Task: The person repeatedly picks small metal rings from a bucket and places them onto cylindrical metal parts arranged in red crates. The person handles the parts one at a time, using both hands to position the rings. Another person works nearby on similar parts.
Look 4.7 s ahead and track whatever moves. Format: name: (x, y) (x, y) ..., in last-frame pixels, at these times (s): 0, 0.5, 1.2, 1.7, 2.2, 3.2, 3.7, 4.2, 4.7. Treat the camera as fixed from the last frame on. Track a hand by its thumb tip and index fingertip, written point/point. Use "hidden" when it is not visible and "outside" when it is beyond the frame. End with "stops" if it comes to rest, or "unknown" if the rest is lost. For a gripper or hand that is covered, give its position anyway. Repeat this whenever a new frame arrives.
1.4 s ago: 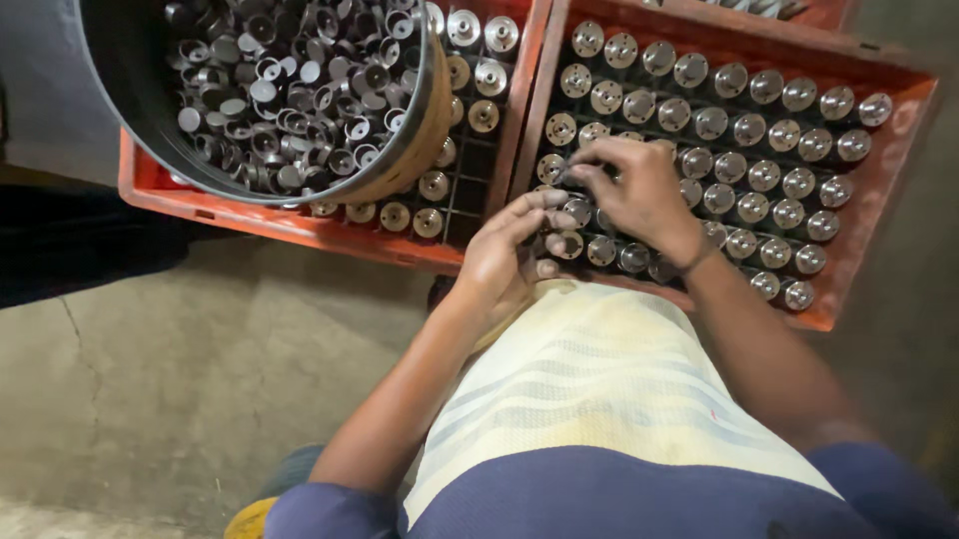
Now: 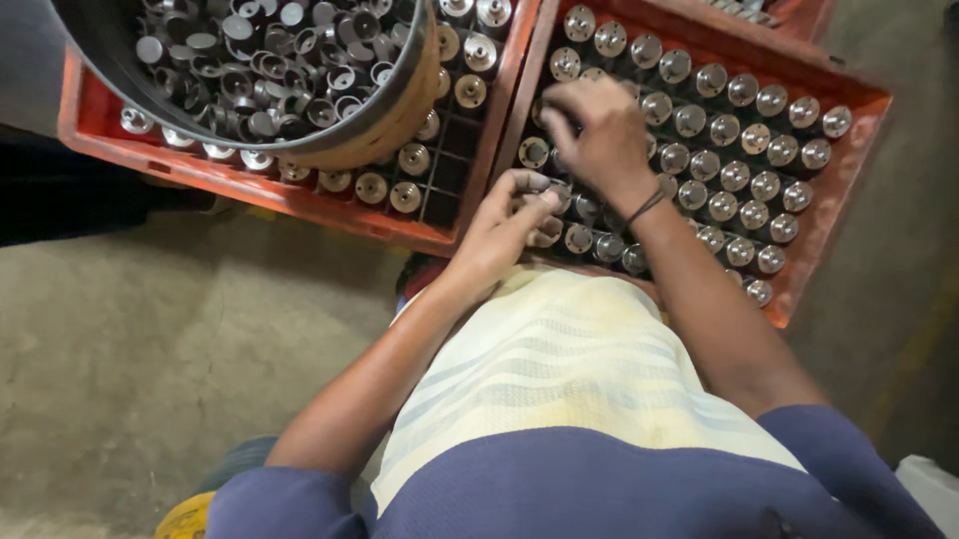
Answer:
small dark metal ring: (556, 196) (537, 208) (587, 125) hidden hidden hidden hidden hidden hidden
small dark metal ring: hidden hidden hidden (651, 211) (653, 270) hidden hidden hidden hidden
left hand: (552, 197)/(549, 186) (530, 176)/(544, 171) (551, 206)/(550, 199) (469, 147)/(463, 136) (314, 30)/(304, 6) (554, 194)/(548, 202) (556, 199)/(558, 193) (570, 215)/(553, 210) (567, 214)/(566, 215)
right hand: (546, 113)/(548, 94) (561, 216)/(555, 197) (584, 125)/(589, 117) (619, 193)/(622, 183) (623, 250)/(627, 240) (582, 168)/(581, 152) (600, 214)/(570, 178) (572, 238)/(569, 206) (584, 186)/(579, 157)

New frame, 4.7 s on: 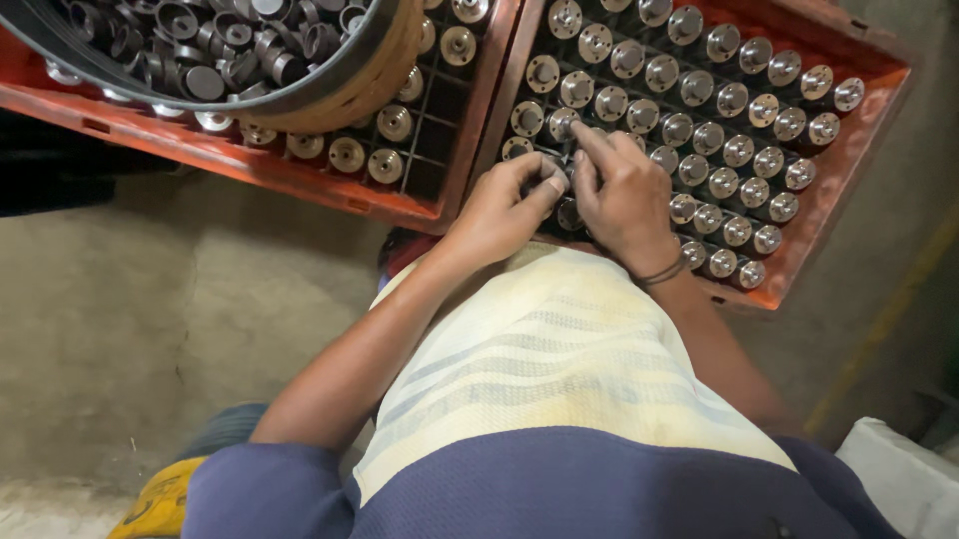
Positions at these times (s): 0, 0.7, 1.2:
left hand: (560, 184)/(557, 185) (552, 180)/(565, 172) (574, 198)/(574, 186)
right hand: (578, 154)/(575, 121) (601, 109)/(597, 92) (579, 35)/(610, 21)

